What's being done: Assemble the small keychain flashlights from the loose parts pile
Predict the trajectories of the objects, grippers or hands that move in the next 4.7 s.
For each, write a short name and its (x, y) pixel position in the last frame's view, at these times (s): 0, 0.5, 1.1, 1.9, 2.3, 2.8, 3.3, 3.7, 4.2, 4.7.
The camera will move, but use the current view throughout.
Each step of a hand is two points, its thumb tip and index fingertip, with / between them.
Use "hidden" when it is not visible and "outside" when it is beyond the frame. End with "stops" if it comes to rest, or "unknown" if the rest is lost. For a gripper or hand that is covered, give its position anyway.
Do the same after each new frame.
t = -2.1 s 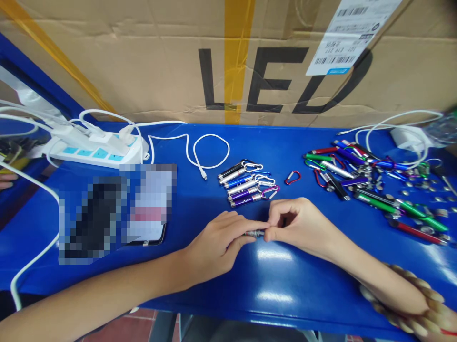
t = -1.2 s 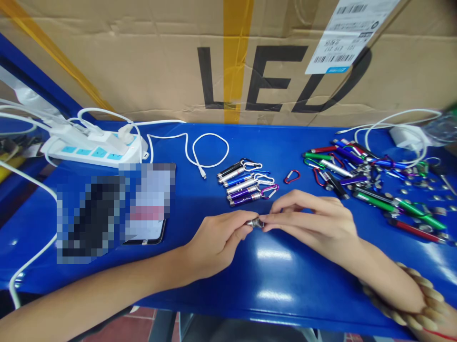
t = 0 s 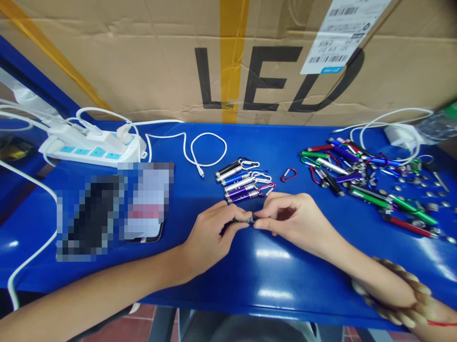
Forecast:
green keychain flashlight: (241, 219) (244, 224) (241, 217) (242, 227) (243, 231) (244, 227) (245, 233) (248, 235) (246, 229) (238, 214)
left hand: (245, 219)/(251, 225) (249, 223)/(264, 218) (246, 220)/(257, 220) (247, 229)/(246, 236) (250, 233)/(248, 238) (252, 231)/(261, 219) (250, 234)/(249, 239) (250, 235)/(254, 242) (249, 230)/(264, 224) (245, 216)/(253, 216)
right hand: (250, 225)/(260, 224) (251, 229)/(261, 230) (256, 220)/(253, 207) (263, 228)/(258, 231) (260, 234)/(259, 237) (257, 232)/(261, 228) (260, 233)/(264, 233) (255, 234)/(262, 245) (251, 229)/(268, 255) (256, 220)/(253, 211)

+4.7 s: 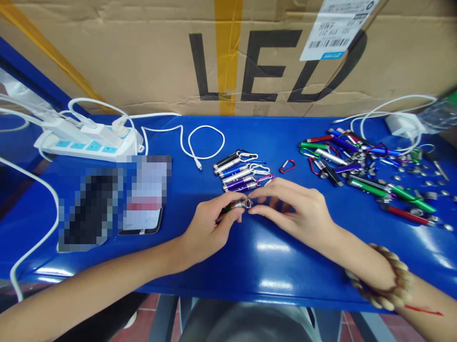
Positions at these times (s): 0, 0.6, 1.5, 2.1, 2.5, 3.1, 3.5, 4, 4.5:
green keychain flashlight: (236, 204) (237, 212) (239, 216) (238, 219) (239, 219) (239, 216) (239, 213) (239, 214) (238, 218)
left hand: (242, 206)/(250, 206) (247, 211)/(247, 228) (247, 218)/(252, 225) (247, 223)/(247, 224) (247, 220)/(253, 218) (246, 218)/(254, 213) (246, 215)/(254, 211) (248, 216)/(251, 216) (247, 220)/(249, 221)
right hand: (253, 210)/(250, 201) (262, 214)/(258, 212) (262, 209)/(257, 216) (254, 216)/(254, 221) (251, 218)/(254, 223) (250, 216)/(262, 225) (248, 215)/(261, 220) (254, 216)/(255, 218) (249, 218)/(255, 220)

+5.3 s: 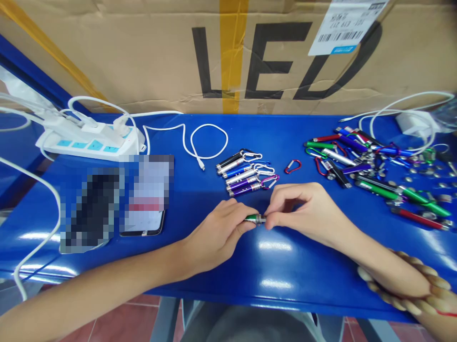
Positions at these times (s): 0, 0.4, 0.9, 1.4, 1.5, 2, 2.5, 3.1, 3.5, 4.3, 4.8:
green keychain flashlight: (251, 219) (252, 222) (253, 221) (253, 222) (253, 221) (252, 218) (246, 210) (246, 210) (246, 214) (242, 216) (244, 212)
left hand: (252, 218)/(260, 222) (253, 222)/(258, 228) (251, 220)/(258, 217) (250, 221)/(273, 210) (250, 221)/(272, 211) (248, 218)/(267, 209) (246, 212)/(259, 206) (245, 212)/(257, 209) (247, 215)/(256, 214) (246, 216)/(249, 221) (248, 214)/(262, 210)
right hand: (257, 222)/(268, 224) (257, 224)/(262, 236) (256, 223)/(265, 239) (254, 222)/(268, 243) (252, 221)/(268, 244) (250, 214)/(265, 242) (254, 216)/(259, 209) (265, 206)/(258, 209) (262, 209)/(259, 217) (252, 212)/(261, 222) (253, 214)/(266, 221)

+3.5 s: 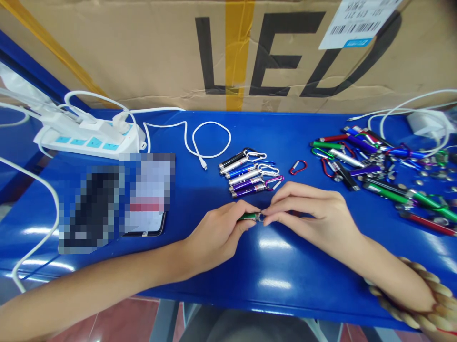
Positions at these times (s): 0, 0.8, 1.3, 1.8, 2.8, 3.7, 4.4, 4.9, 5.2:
green keychain flashlight: (249, 217) (245, 219) (247, 215) (247, 212) (243, 220) (244, 216) (248, 226) (245, 227) (246, 221)
left hand: (251, 217)/(259, 217) (249, 219)/(252, 223) (251, 217)/(266, 213) (250, 216)/(260, 215) (250, 221)/(253, 225) (253, 217)/(264, 214) (258, 228)/(259, 231) (255, 229)/(255, 233) (255, 222)/(267, 221)
right hand: (267, 212)/(263, 220) (256, 215)/(265, 226) (257, 218)/(270, 225) (264, 215)/(261, 210) (255, 220)/(260, 222) (262, 216)/(267, 213) (267, 229)/(267, 229) (255, 228)/(262, 231) (256, 227)/(268, 230)

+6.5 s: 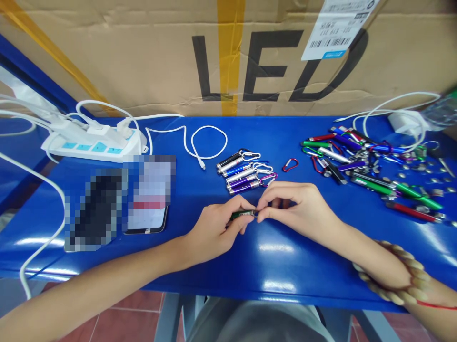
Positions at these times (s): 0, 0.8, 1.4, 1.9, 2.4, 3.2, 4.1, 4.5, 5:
green keychain flashlight: (243, 213) (244, 213) (241, 216) (244, 205) (252, 200) (251, 198) (250, 199) (248, 196) (249, 202)
left hand: (249, 215)/(254, 218) (252, 214)/(254, 216) (249, 216)/(252, 223) (248, 206)/(258, 203) (255, 200)/(256, 217) (254, 202)/(263, 208) (249, 199)/(263, 196) (246, 199)/(257, 197) (249, 204)/(259, 205)
right hand: (254, 214)/(258, 214) (255, 211)/(262, 212) (258, 214)/(263, 229) (253, 203)/(262, 223) (271, 197)/(263, 196) (265, 204)/(264, 201) (259, 202)/(265, 206) (272, 196)/(263, 195) (275, 195)/(264, 200)

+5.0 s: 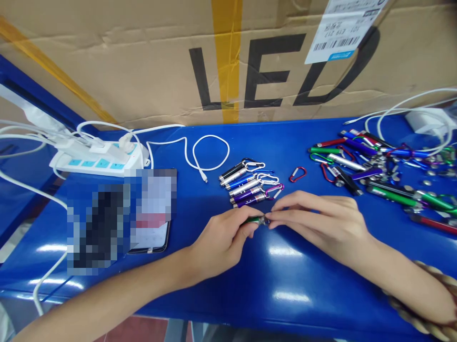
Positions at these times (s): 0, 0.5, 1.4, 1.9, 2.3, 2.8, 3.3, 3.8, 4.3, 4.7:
green keychain flashlight: (253, 220) (257, 228) (252, 218) (252, 220) (254, 224) (257, 220) (259, 222) (262, 231) (264, 229) (256, 218)
left hand: (254, 223)/(265, 223) (258, 230)/(264, 234) (256, 220)/(265, 216) (256, 222)/(265, 220) (257, 227)/(265, 227) (256, 222)/(268, 218) (258, 225)/(268, 224) (260, 233)/(271, 231) (256, 230)/(280, 217) (256, 222)/(271, 211)
right hand: (282, 215)/(270, 219) (267, 225)/(271, 229) (284, 214)/(272, 213) (286, 216)/(272, 215) (283, 221)/(270, 221) (280, 221)/(273, 220) (270, 227)/(276, 226) (267, 229)/(274, 237) (268, 232)/(277, 235) (271, 218)/(273, 212)

